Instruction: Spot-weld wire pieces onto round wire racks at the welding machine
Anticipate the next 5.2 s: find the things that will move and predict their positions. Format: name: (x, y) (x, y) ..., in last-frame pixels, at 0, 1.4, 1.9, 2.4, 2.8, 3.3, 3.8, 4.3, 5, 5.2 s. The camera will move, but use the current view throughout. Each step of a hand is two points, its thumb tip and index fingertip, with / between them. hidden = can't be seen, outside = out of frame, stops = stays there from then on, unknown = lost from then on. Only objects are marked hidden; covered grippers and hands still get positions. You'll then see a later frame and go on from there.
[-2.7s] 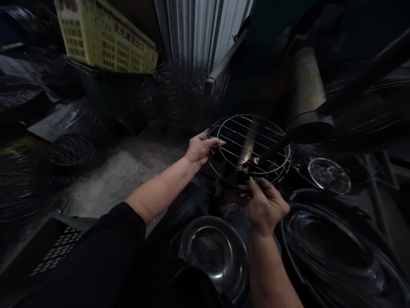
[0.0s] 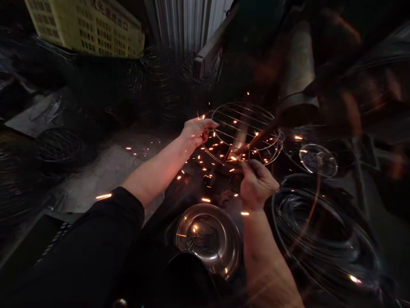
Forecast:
right hand: (243, 160)/(244, 161) (240, 160)/(244, 159) (235, 187)/(235, 181) (214, 243)/(207, 242) (245, 192)/(243, 187) (240, 161)/(242, 162) (241, 155)/(243, 156) (240, 159)/(243, 158) (243, 161)/(244, 160) (260, 174)/(263, 169)

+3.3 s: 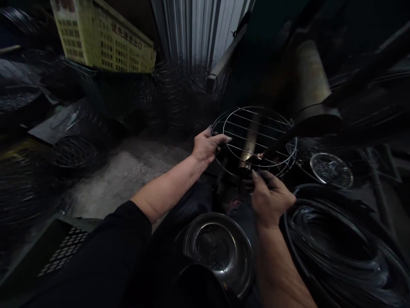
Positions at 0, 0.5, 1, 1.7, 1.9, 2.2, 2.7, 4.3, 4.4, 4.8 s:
round wire rack: (255, 141) (255, 137) (254, 140) (255, 142) (255, 142) (258, 144) (256, 143) (247, 145) (249, 146) (242, 146)
right hand: (253, 170)/(254, 171) (254, 164)/(256, 165) (253, 168)/(256, 167) (256, 170)/(257, 169) (274, 183)/(276, 178) (264, 172)/(258, 166) (266, 173)/(261, 165) (260, 174)/(259, 168) (261, 174)/(261, 168) (273, 175)/(278, 168)

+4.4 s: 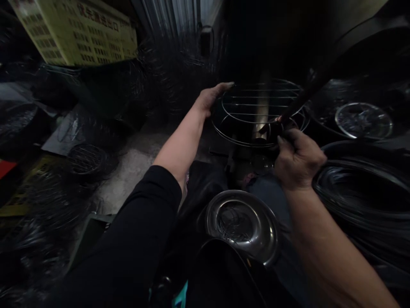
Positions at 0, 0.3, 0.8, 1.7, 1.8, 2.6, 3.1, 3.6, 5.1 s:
round wire rack: (261, 111) (252, 114) (248, 122) (255, 126) (255, 126) (257, 115) (261, 109) (263, 105) hidden
left hand: (230, 84)/(226, 86) (213, 105)/(208, 107) (214, 119)/(205, 121) (224, 124)/(213, 118) (225, 124)/(213, 119) (226, 117)/(215, 112) (228, 110)/(219, 105) (230, 104)/(219, 102) unknown
right hand: (280, 140)/(279, 134) (295, 138)/(300, 129) (227, 226)/(225, 225) (245, 221)/(238, 217) (245, 223)/(238, 219) (274, 144)/(275, 142) (273, 137)/(276, 139) (274, 129)/(278, 131) (238, 217)/(232, 214)

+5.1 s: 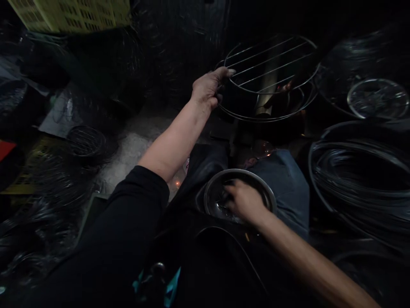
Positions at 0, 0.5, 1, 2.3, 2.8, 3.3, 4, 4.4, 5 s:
round wire rack: hidden (265, 86) (270, 78) (272, 72) (276, 76) (264, 79) (263, 85) (264, 73) (264, 75)
short wire piece: hidden hidden hidden hidden hidden hidden (269, 138) (264, 106) (267, 110)
right hand: (233, 194)/(228, 191) (246, 198)/(237, 198) (274, 109)/(271, 110) (277, 109)/(275, 111) (280, 113)/(282, 111) (234, 200)/(229, 205) (274, 141)/(272, 138) (269, 107)/(273, 106) (269, 112)/(270, 113)

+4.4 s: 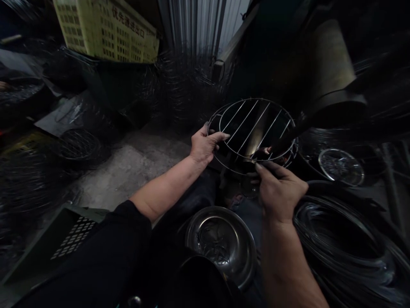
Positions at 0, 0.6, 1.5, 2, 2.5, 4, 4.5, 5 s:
round wire rack: (253, 136) (253, 137) (255, 137) (260, 136) (262, 134) (260, 135) (261, 139) (255, 142)
short wire piece: (251, 161) (253, 164) (250, 165) (259, 163) (261, 157) (257, 159) hidden hidden
left hand: (229, 135)/(219, 125) (233, 137)/(218, 122) (234, 136)/(223, 126) (236, 133)/(227, 123) (236, 131)/(227, 122) (234, 129)/(224, 122) (235, 127)/(225, 125) (230, 133)/(221, 127)
right hand: (255, 163)/(258, 162) (255, 167)/(256, 167) (250, 168)/(253, 168) (260, 164)/(262, 167) (262, 159)/(264, 160) (261, 164)/(261, 163) (252, 185)/(254, 178) (222, 248)/(214, 251)

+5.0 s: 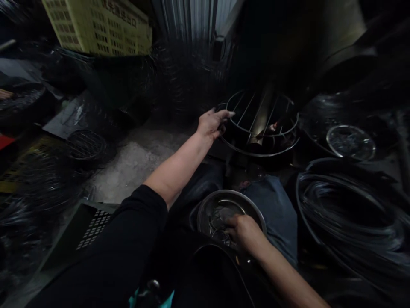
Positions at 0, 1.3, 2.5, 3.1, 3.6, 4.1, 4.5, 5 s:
round wire rack: (260, 121) (265, 114) (265, 115) (263, 116) (260, 122) (262, 122) (262, 114) (263, 113)
left hand: (233, 114)/(224, 109) (242, 112)/(228, 102) (239, 110)/(229, 104) (242, 97)/(234, 95) (233, 115)/(225, 107) (238, 118)/(219, 109) (239, 112)/(226, 103) (240, 110)/(225, 99)
right hand: (232, 226)/(225, 229) (269, 137)/(271, 140) (264, 140)/(266, 142) (226, 223)/(219, 220) unknown

